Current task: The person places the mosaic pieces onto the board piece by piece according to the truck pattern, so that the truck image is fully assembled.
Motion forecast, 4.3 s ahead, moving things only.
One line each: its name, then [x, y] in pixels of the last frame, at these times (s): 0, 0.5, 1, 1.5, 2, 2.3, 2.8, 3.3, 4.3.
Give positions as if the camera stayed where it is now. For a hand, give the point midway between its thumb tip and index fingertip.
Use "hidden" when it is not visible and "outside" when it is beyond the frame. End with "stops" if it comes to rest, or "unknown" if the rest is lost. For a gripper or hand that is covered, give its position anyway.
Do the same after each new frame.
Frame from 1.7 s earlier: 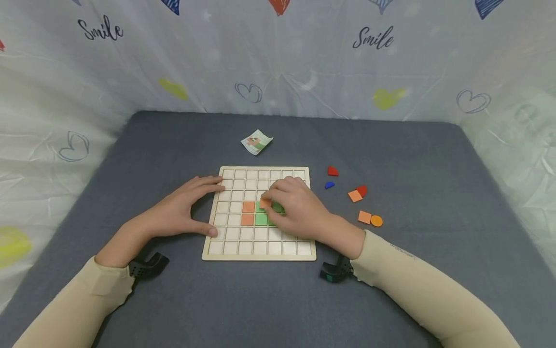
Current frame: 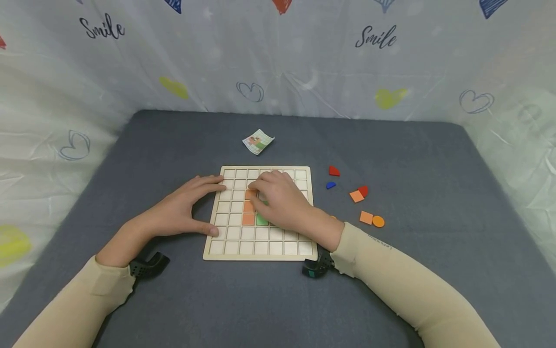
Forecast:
red quarter-circle tile: [334, 172] [334, 172] [334, 172] [334, 172] [334, 172] [334, 172] [334, 172] [329, 174] [304, 188]
right hand: [248, 195] [250, 196] [256, 198] [281, 187] [313, 174] [326, 171] [330, 172] [328, 174] [303, 188]

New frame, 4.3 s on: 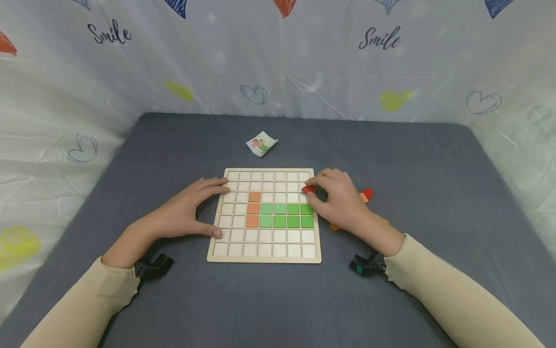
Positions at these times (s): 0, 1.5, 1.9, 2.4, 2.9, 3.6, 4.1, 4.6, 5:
red quarter-circle tile: [308, 189] [243, 210] [239, 199] stops
right hand: [306, 190] [241, 212] [238, 202] [240, 198] [241, 198] [238, 201] [250, 202] [278, 195] [297, 192]

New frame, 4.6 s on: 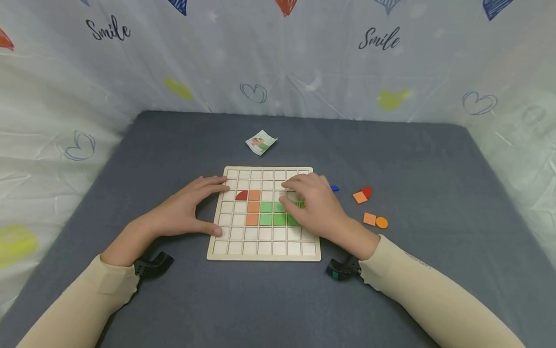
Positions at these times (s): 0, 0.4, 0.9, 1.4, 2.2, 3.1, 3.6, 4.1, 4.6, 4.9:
red quarter-circle tile: [367, 192] [367, 192] [367, 192] [367, 192] [366, 191] [370, 190] [369, 190] [355, 193] [340, 195] [322, 198]
right hand: [279, 194] [297, 191] [324, 187] [353, 187] [364, 192] [367, 189] [368, 191] [354, 195] [337, 197] [319, 200]

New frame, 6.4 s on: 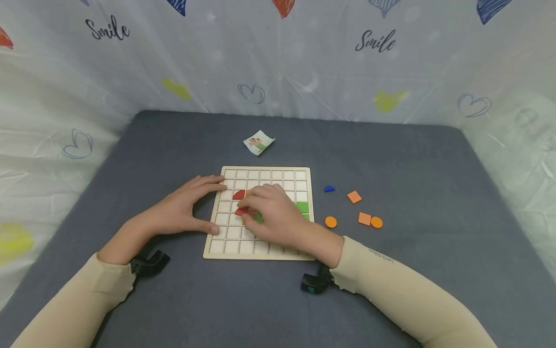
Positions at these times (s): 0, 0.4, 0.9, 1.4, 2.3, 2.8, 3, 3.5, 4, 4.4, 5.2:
red quarter-circle tile: [242, 211] [231, 211] [226, 208] stops
right hand: [240, 213] [230, 213] [223, 208] [221, 206] [230, 207] [240, 208] [244, 210] [270, 207] [289, 203] [309, 199] [328, 190]

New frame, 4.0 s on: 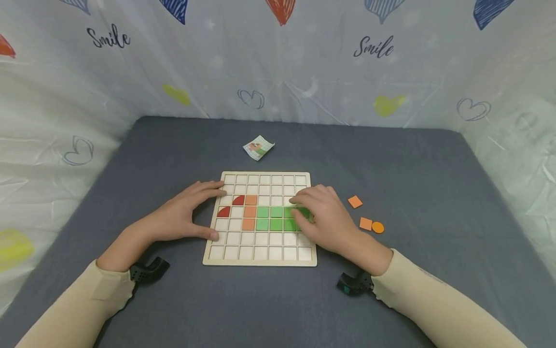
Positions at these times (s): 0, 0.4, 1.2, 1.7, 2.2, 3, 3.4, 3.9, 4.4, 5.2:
blue semicircle tile: hidden hidden [329, 193] [328, 196] [326, 197] [320, 202] [309, 206] [293, 212] [276, 214] [248, 220]
right hand: [289, 208] [308, 204] [328, 194] [327, 197] [327, 198] [318, 202] [308, 208] [291, 214] [274, 216] [247, 223]

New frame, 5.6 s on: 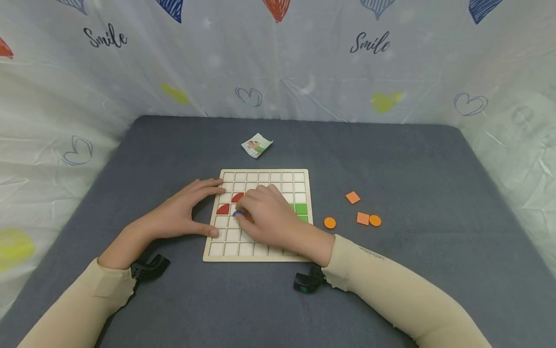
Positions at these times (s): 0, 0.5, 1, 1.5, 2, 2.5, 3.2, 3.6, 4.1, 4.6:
right hand: [237, 215] [233, 210] [233, 210] [234, 211] [234, 211] [236, 213] [255, 212] [272, 209] [291, 204] [313, 198]

